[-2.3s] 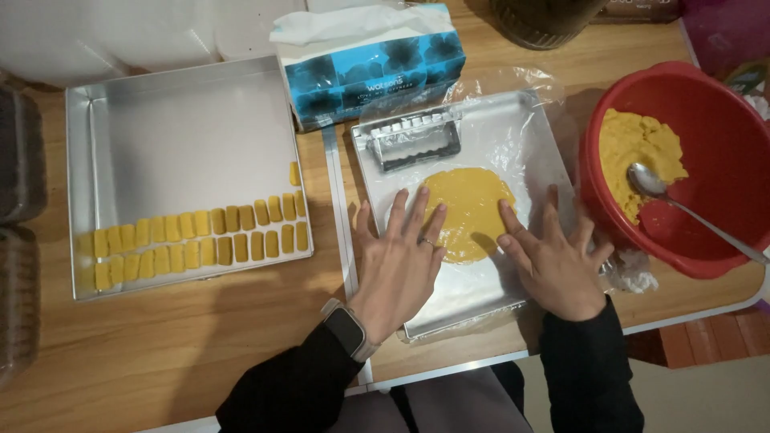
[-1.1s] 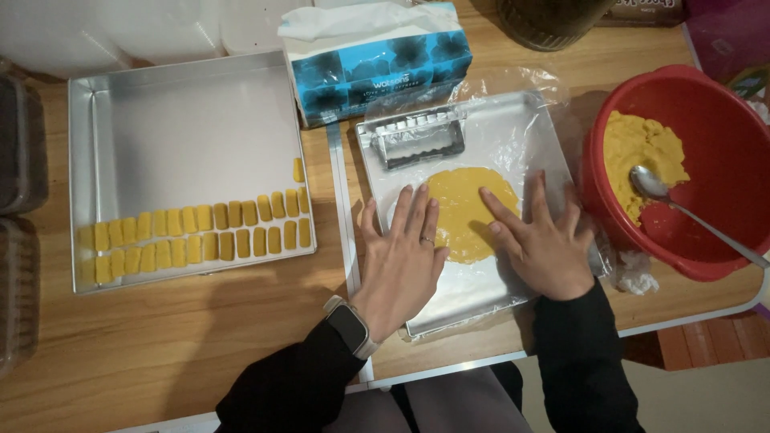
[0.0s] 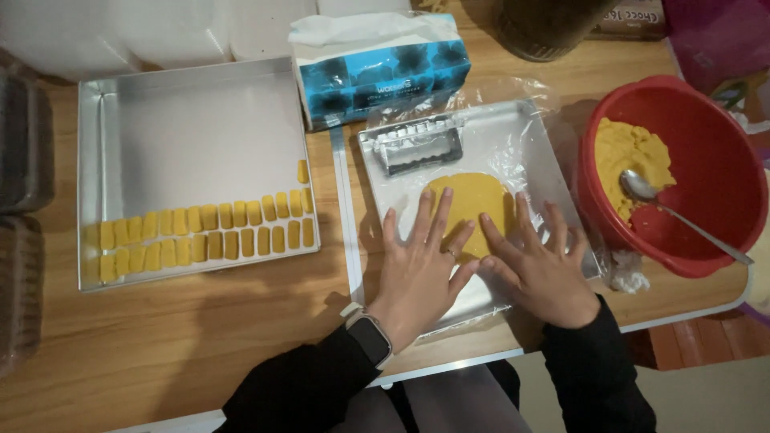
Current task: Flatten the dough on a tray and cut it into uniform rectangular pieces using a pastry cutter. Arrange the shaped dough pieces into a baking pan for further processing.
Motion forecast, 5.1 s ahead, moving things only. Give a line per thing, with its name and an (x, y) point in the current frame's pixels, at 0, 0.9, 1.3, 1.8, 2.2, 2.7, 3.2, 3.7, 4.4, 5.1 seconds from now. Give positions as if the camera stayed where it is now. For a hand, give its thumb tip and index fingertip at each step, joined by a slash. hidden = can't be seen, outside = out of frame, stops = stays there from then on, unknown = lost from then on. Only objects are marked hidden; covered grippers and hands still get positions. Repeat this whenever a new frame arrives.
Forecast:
left hand: (479, 262)/(472, 226) (465, 265)/(442, 226) (500, 265)/(491, 220) (475, 240)/(467, 206) (459, 234)/(447, 197) (461, 241)/(442, 201) (459, 245)/(438, 204) (480, 240)/(474, 205) (455, 213)/(450, 176) (431, 215)/(437, 177)
right hand: (483, 260)/(482, 221) (485, 265)/(492, 218) (485, 261)/(494, 216) (482, 262)/(493, 214) (484, 260)/(495, 215) (456, 266)/(443, 222) (476, 215)/(473, 179) (473, 223)/(484, 176) (476, 222)/(486, 176) (461, 218)/(446, 190)

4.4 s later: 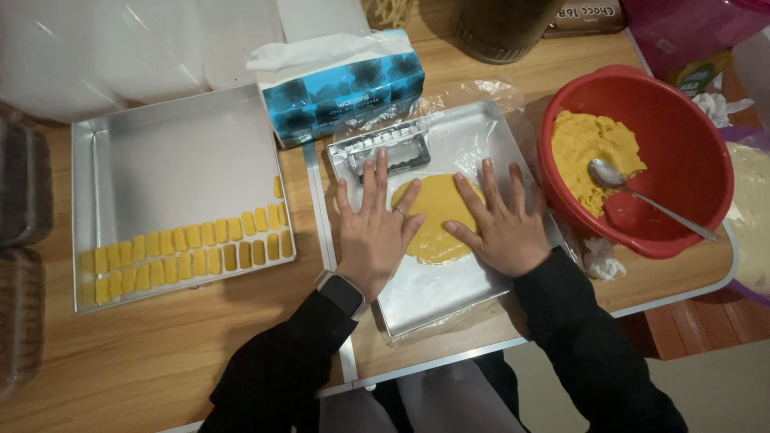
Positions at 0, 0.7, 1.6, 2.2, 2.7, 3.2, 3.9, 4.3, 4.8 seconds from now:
left hand: (423, 214)/(418, 180) (402, 218)/(407, 181) (429, 229)/(427, 200) (431, 259)/(425, 224) (429, 261)/(410, 224) (434, 269)/(403, 227) (430, 267)/(405, 224) stops
right hand: (448, 221)/(456, 177) (429, 219)/(417, 193) (450, 253)/(446, 209) (433, 287)/(431, 233) (469, 267)/(476, 222) (429, 266)/(427, 227) (446, 245)/(472, 196) (430, 245)/(430, 209) (465, 216)/(470, 186)

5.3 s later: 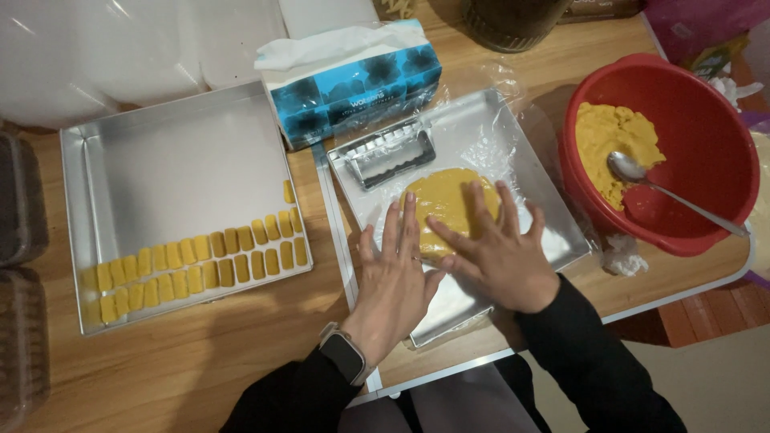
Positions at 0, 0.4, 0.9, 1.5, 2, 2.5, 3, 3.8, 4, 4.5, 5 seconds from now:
left hand: (443, 272)/(414, 225) (436, 270)/(431, 208) (442, 277)/(427, 205) (456, 281)/(422, 201) (455, 284)/(417, 202) (457, 290)/(407, 197) (451, 292)/(410, 197) (454, 291)/(424, 223) (458, 292)/(420, 224) (456, 286)/(417, 223) (443, 257)/(412, 205)
right hand: (432, 261)/(430, 223) (435, 237)/(446, 192) (429, 288)/(419, 251) (440, 283)/(429, 236) (454, 256)/(443, 207) (423, 277)/(417, 213) (441, 311)/(416, 266) (449, 301)/(430, 254) (455, 291)/(426, 261) (448, 228)/(438, 195) (431, 252)/(420, 212)

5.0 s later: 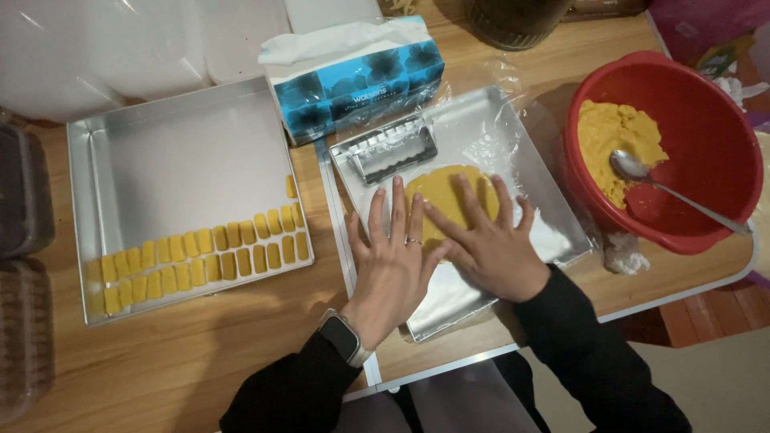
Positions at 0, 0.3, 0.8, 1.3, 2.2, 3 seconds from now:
left hand: (447, 250)/(416, 198) (456, 256)/(419, 194) (454, 256)/(418, 194) (456, 253)/(419, 192) (451, 244)/(422, 187) (442, 231)/(412, 179)
right hand: (434, 245)/(424, 206) (435, 228)/(428, 185) (421, 240)/(416, 208) (455, 278)/(447, 233) (435, 295)/(428, 259) (450, 319)/(440, 310)

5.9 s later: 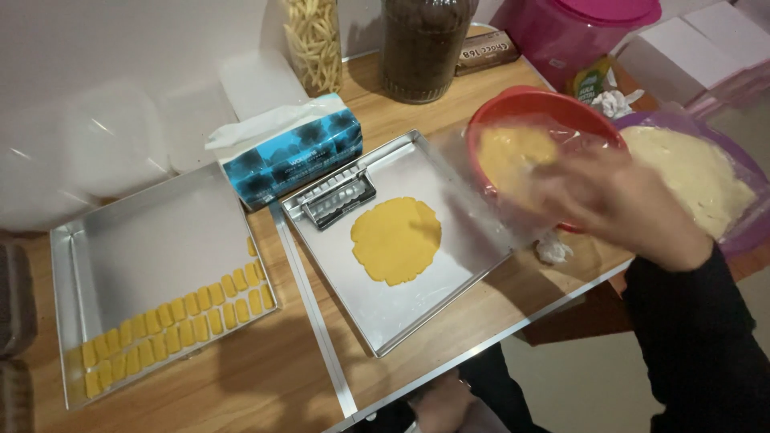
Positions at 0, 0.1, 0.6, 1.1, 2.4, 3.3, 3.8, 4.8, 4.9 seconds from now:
clear plastic sheet: (520, 186) (535, 179) (553, 232) (563, 149) (544, 194) (566, 195) stops
metal pastry cutter with black handle: (336, 197) (336, 197) (336, 197) (336, 197) (336, 197) (336, 197) (336, 197) (336, 197) (326, 239)
flattened yellow dough: (396, 241) (396, 241) (396, 241) (396, 241) (396, 241) (396, 241) (393, 288) (400, 274) (400, 274)
right hand: (554, 193)/(540, 174) (544, 234)/(517, 205) (611, 161)/(634, 143) (648, 120)/(655, 115) (548, 205)/(536, 171) (371, 238)/(360, 232) (382, 291)/(375, 247) (367, 257)/(348, 243) (358, 256)/(338, 240)

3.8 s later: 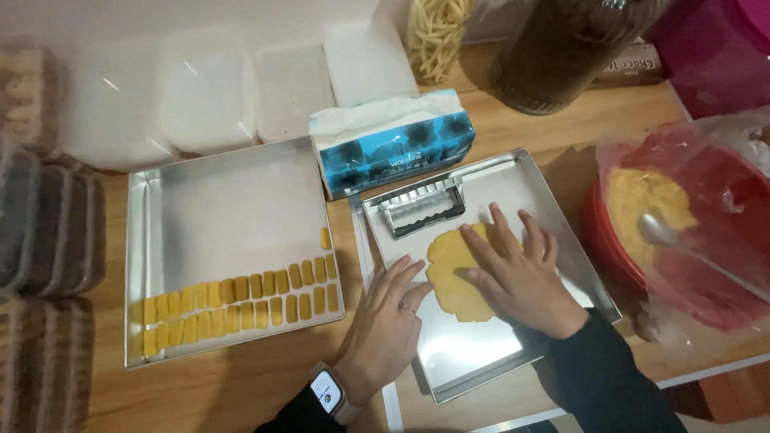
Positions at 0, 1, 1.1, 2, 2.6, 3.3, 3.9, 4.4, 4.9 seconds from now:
metal pastry cutter with black handle: (422, 207) (422, 207) (418, 206) (471, 269) (478, 291) (474, 287) stops
left hand: (406, 309)/(429, 285) (408, 302)/(428, 273) (409, 302)/(428, 270) (408, 294)/(419, 264) (414, 296)/(433, 258) stops
right hand: (466, 274)/(463, 226) (459, 235)/(441, 216) (444, 231)/(428, 210) (494, 258)/(475, 236) (487, 297)/(479, 264) (494, 317)/(480, 281) (496, 319)/(485, 291) stops

